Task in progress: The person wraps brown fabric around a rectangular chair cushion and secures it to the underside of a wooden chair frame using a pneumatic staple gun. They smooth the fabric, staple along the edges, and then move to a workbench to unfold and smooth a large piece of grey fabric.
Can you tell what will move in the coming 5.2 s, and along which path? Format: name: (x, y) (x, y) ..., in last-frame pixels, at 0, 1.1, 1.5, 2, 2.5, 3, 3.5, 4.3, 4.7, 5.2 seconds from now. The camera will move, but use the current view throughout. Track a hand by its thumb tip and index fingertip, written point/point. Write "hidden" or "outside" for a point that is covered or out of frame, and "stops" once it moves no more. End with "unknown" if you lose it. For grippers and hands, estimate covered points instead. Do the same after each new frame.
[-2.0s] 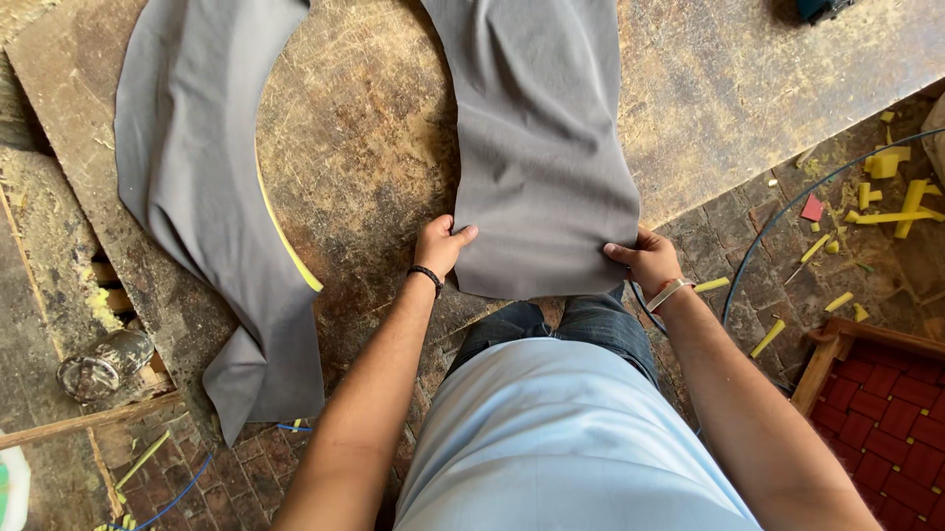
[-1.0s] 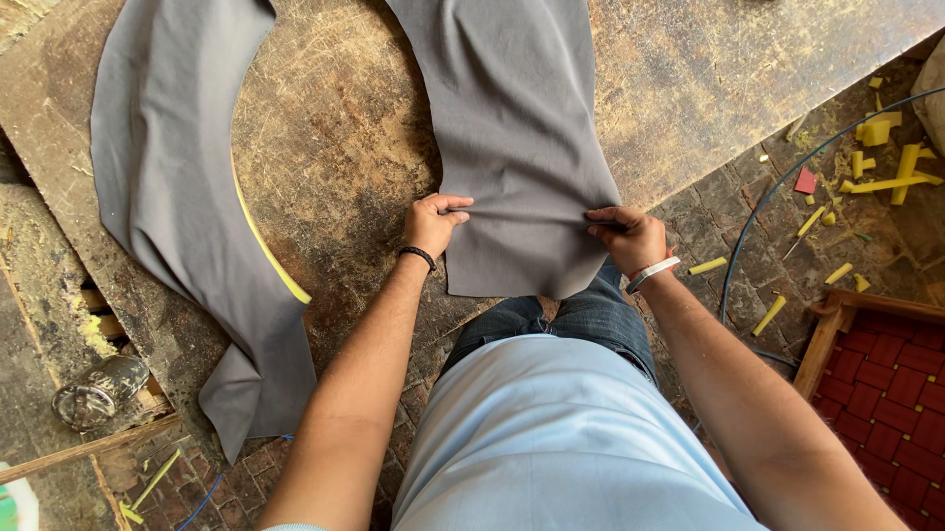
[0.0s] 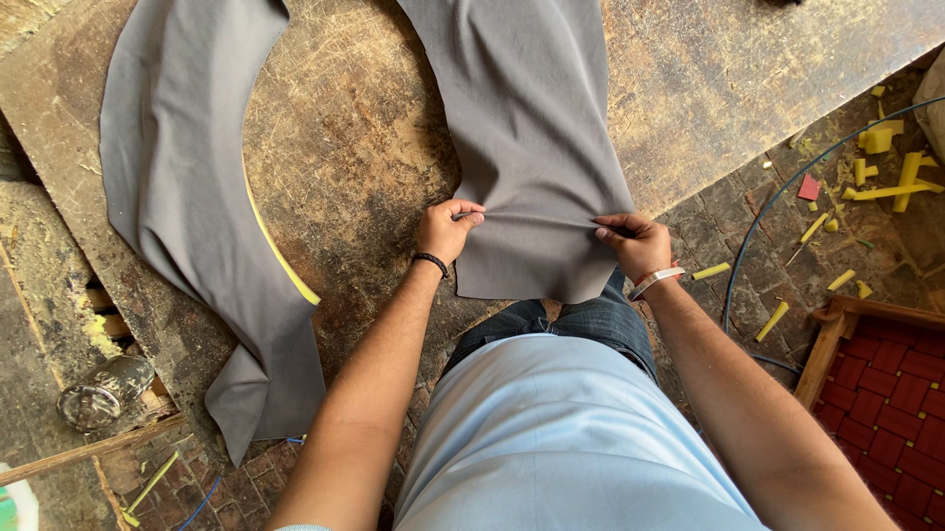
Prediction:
grey fabric piece: (526, 112) (522, 109) (522, 109) (519, 107) (503, 68) (471, 74) (452, 62) (456, 59) (453, 74) (462, 100)
left hand: (483, 215)/(482, 208) (473, 222)/(476, 217) (490, 208)/(486, 194) (503, 187)/(504, 183) (564, 177)/(546, 125) (507, 242)/(497, 199) (507, 231)/(469, 179) (507, 233)/(476, 191) (494, 230)/(480, 195) (446, 281)/(452, 270)
right hand: (596, 232)/(598, 219) (598, 235)/(596, 227) (605, 209)/(605, 188) (600, 201)/(604, 174) (581, 174)/(591, 140) (557, 191)/(549, 166) (559, 157)/(551, 148) (524, 198)/(522, 193) (525, 219)/(528, 210) (529, 229)/(539, 231)

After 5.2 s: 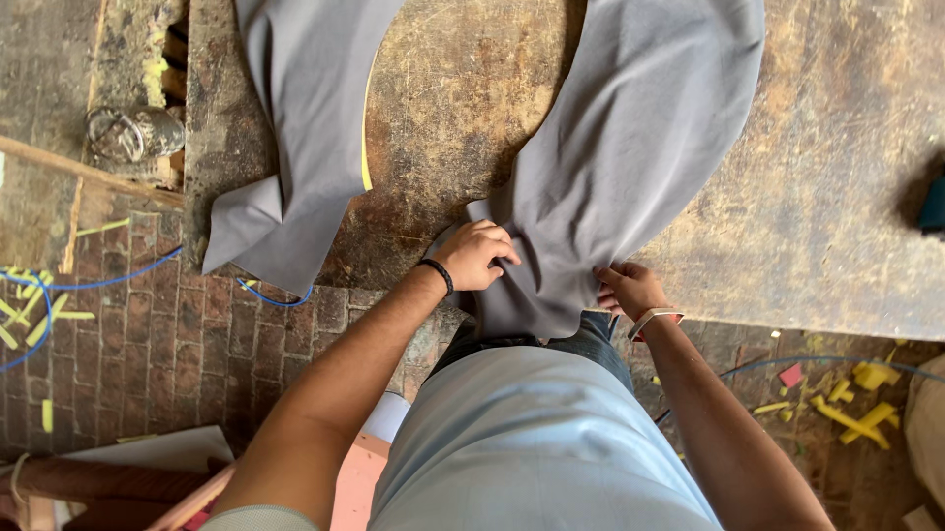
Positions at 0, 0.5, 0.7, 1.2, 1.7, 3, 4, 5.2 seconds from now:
grey fabric piece: (628, 133) (610, 174) (606, 182) (607, 183) (621, 155) (632, 99) (582, 202) (588, 199)
left hand: (503, 268)/(515, 263) (504, 272)/(509, 268) (507, 267)/(508, 268) (514, 259)/(516, 256) (587, 268)/(604, 217) (480, 256)/(496, 234) (481, 267)/(490, 264) (468, 255)/(481, 257)
right hand: (594, 273)/(599, 279) (584, 313)/(601, 308) (580, 316)/(614, 318) (550, 324)/(556, 312) (594, 309)/(595, 314) (597, 259)/(596, 260) (525, 338)/(540, 323) (535, 335)/(541, 328)

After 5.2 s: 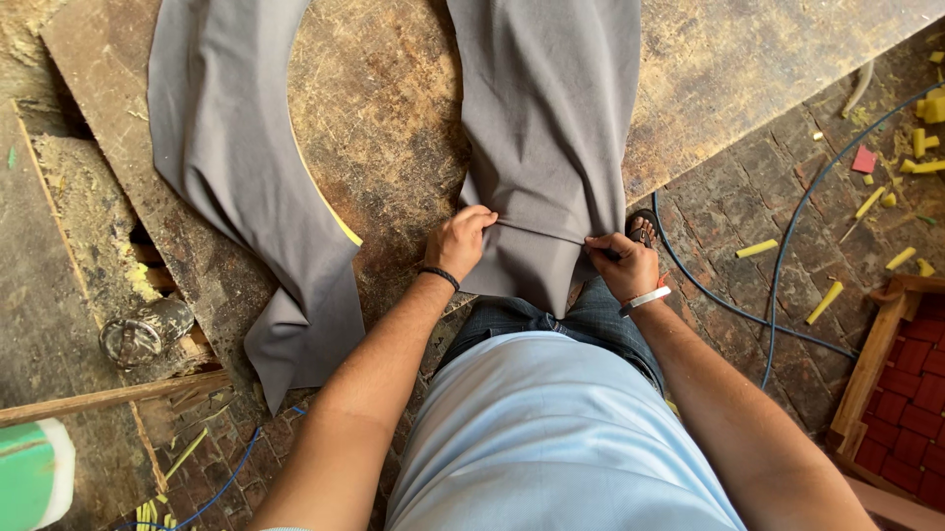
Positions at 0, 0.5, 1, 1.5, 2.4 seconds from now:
grey fabric piece: (546, 97) (547, 110) (547, 116) (556, 101) (582, 104)
left hand: (481, 226)/(493, 219) (518, 231)/(495, 204) (524, 241)/(516, 198) (504, 213)/(509, 198) (539, 225)/(527, 221)
right hand: (591, 251)/(591, 241) (584, 252)/(590, 242) (579, 248)/(584, 241) (599, 252)/(602, 241) (632, 253)/(637, 243)

